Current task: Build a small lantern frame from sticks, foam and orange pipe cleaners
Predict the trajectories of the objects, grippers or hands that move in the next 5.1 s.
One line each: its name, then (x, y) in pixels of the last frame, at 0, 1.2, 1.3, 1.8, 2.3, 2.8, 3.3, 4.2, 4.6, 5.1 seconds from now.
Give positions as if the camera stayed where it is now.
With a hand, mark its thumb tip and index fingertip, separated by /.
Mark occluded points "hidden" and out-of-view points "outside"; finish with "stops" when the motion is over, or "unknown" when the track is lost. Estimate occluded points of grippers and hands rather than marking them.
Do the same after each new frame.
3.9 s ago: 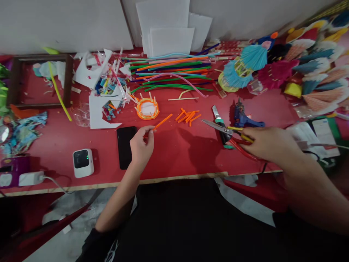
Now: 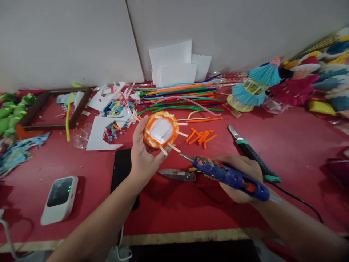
blue hot glue gun: (230, 177) (232, 172) (232, 173) (233, 173) (234, 174) (244, 169) (241, 164) stops
right hand: (217, 170)/(213, 167) (221, 169)/(220, 167) (222, 170)/(220, 167) (224, 171)/(222, 169) (223, 170)/(222, 170) (225, 165)/(225, 163) (227, 165)/(224, 163) (228, 166)/(228, 164) stops

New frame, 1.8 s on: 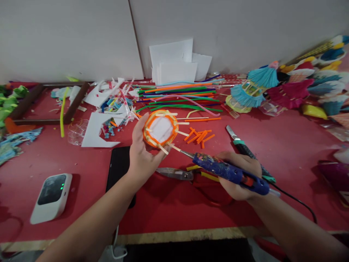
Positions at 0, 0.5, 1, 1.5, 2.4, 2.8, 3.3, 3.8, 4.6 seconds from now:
blue hot glue gun: (231, 172) (231, 173) (242, 168) (238, 163) (238, 163) (238, 163) (238, 162) (234, 163) (236, 160)
right hand: (221, 170)/(220, 168) (220, 169)/(220, 169) (223, 164)/(223, 162) (224, 165)/(222, 162) (225, 165)/(225, 164) (225, 164)/(223, 163) (225, 163)/(226, 164) (223, 163)/(221, 159) (223, 162)/(223, 158)

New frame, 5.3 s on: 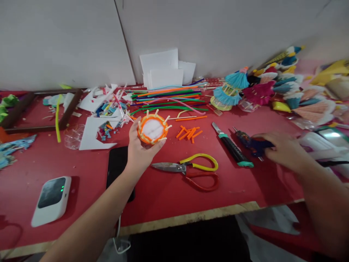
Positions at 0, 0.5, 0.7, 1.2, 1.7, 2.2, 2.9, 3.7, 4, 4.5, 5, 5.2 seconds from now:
round lantern frame of foam, sticks and orange trim: (153, 130) (156, 131) (159, 132) (169, 141) (166, 137) (162, 136) (152, 142) stops
short orange pipe cleaner piece: hidden hidden (197, 131) (200, 119) (180, 108) (175, 111) (169, 128) stops
left hand: (166, 142)/(143, 120) (169, 143)/(146, 123) (169, 145)/(153, 124) (173, 150)/(160, 133) (162, 140)/(160, 128) (149, 127)/(156, 128) (141, 124)/(152, 124) stops
right hand: (263, 146)/(250, 138) (202, 135)/(199, 137) (201, 136)/(199, 139) (197, 123)/(198, 122) (178, 111)/(181, 112) (173, 112)/(177, 116) (165, 129)/(175, 129) (164, 129)/(175, 131) (165, 130)/(175, 131) stops

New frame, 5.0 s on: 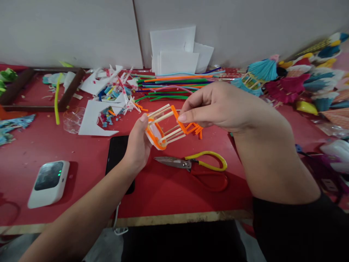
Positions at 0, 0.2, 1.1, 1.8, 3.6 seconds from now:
short orange pipe cleaner piece: (179, 119) (178, 119) (178, 120) (179, 120) (161, 126)
right hand: (175, 121)/(183, 124) (174, 122)/(183, 124) (174, 122)/(182, 125) (174, 122)/(182, 125) (264, 155)/(255, 143)

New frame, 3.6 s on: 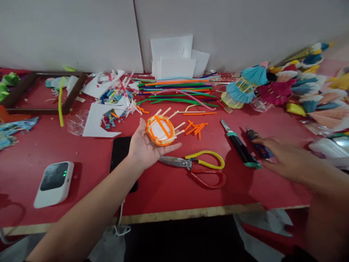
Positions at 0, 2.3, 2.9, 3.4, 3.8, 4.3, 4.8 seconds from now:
blue hot glue gun: (260, 146) (237, 160) (235, 160) (235, 160) (236, 160) (237, 156) (239, 152)
short orange pipe cleaner piece: (162, 127) (165, 153) (165, 155) (166, 155) (165, 155) (167, 158) (169, 161)
left hand: (144, 119)/(161, 118) (144, 114)/(163, 115) (144, 114)/(165, 109) (146, 114)/(164, 109) (147, 113)/(165, 109) (146, 115)/(167, 113) (147, 119)/(168, 113)
right hand: (259, 153)/(251, 142) (228, 157)/(213, 149) (222, 157)/(218, 155) stops

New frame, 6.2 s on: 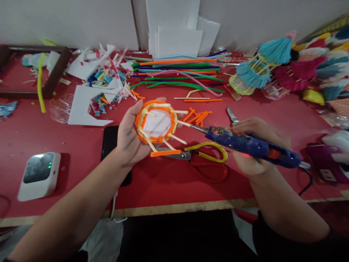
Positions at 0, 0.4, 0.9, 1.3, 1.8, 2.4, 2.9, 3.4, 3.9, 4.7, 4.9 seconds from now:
round lantern frame of foam, sticks and orange trim: (157, 123) (156, 123) (157, 123) (157, 122) (159, 125) (155, 123) (161, 120) (161, 115) (163, 114) (166, 119) (166, 120)
blue hot glue gun: (249, 146) (249, 146) (249, 146) (249, 146) (255, 145) (280, 106) (277, 135) (277, 135) (277, 135) hidden hidden
short orange pipe cleaner piece: (166, 153) (166, 153) (166, 153) (165, 153) (168, 155) (162, 144) (166, 115) (168, 92) (159, 76) (177, 82) (181, 85)
short orange pipe cleaner piece: hidden hidden hidden hidden hidden hidden hidden hidden (225, 56) (198, 97) (196, 104)
left hand: (139, 103)/(165, 96) (138, 103)/(165, 96) (137, 103)/(165, 97) (140, 101)/(167, 98) (139, 104)/(170, 100) (142, 101)/(166, 98) (145, 106)/(159, 101) (159, 109)/(169, 106) (151, 98)/(171, 112) (158, 110)/(172, 106) (160, 110)/(175, 108)
right hand: (232, 144)/(230, 141) (234, 143)/(232, 141) (235, 143)/(232, 142) (238, 144)/(232, 142) (237, 142)/(234, 139) (267, 126)/(269, 103) (262, 130)/(249, 118) (206, 117)/(203, 119) (220, 70)/(223, 67) (194, 97)/(198, 103) (193, 103)/(198, 108)

